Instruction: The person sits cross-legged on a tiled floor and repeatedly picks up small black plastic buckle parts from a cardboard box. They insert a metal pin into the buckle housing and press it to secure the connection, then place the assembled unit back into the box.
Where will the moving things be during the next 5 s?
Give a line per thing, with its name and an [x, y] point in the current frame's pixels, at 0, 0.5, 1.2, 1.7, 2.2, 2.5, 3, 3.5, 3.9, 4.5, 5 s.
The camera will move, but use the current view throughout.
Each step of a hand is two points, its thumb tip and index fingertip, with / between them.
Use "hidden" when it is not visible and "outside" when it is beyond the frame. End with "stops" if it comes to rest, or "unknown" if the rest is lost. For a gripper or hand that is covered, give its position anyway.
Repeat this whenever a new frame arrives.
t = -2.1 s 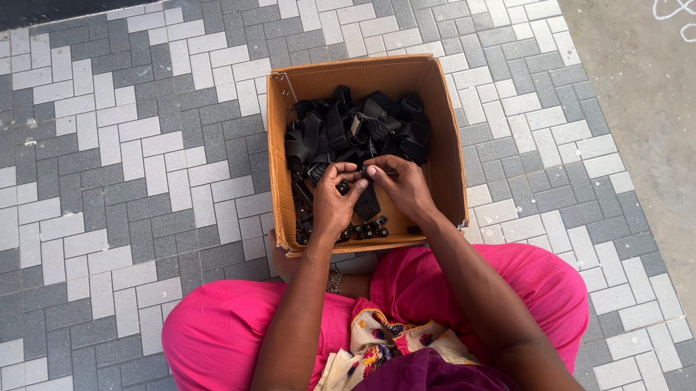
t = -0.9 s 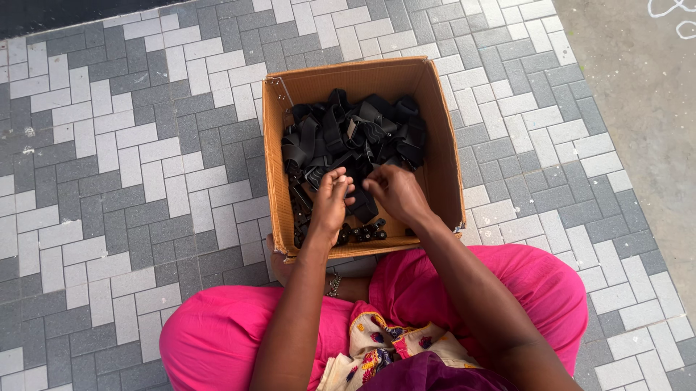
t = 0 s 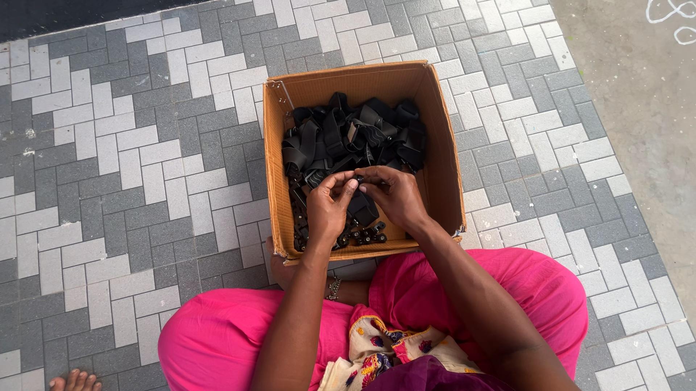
small black plastic buckle part with metal pin: [358, 179] [358, 177] [360, 175] [354, 169] [347, 168] stops
left hand: [356, 182]/[354, 175] [357, 182]/[352, 167] [355, 178]/[353, 167] [348, 175]/[344, 168] [341, 174]/[339, 169] stops
right hand: [362, 186]/[358, 170] [363, 181]/[361, 171] [364, 179]/[364, 168] [361, 182]/[362, 150] [374, 167]/[369, 155] [372, 164]/[365, 159] [365, 176]/[362, 158] [369, 170]/[364, 157] [365, 175]/[361, 157] [372, 170]/[367, 155] [373, 164]/[368, 154]

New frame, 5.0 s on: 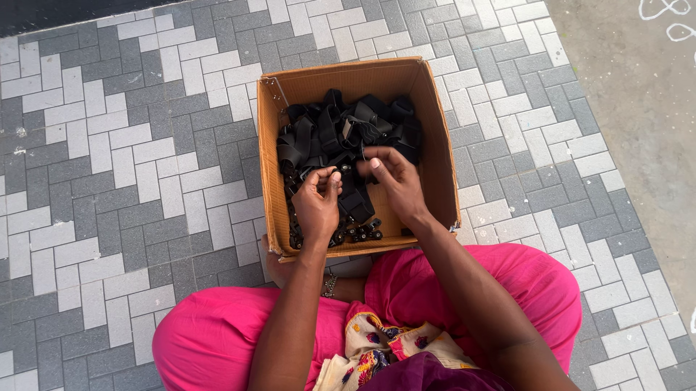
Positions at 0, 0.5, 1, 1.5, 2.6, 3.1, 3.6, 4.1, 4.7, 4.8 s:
small black plastic buckle part with metal pin: [344, 168] [343, 168] [348, 170] [344, 170] [350, 170] [354, 169] stops
left hand: [339, 173]/[336, 171] [336, 173]/[334, 170] [342, 175]/[339, 172] [336, 174]/[334, 171] [347, 176]/[342, 171] [351, 177]/[348, 172] [357, 176]/[354, 165] [361, 185]/[354, 168] [359, 185]/[349, 169] [358, 184]/[347, 169]
right hand: [370, 164]/[366, 153] [368, 163]/[361, 153] [362, 172]/[359, 154] [368, 164]/[363, 159] [357, 177]/[357, 165] [362, 166]/[353, 175] [361, 170]/[360, 161] [363, 168]/[363, 164] [366, 164]/[362, 166] [363, 169]/[363, 162]

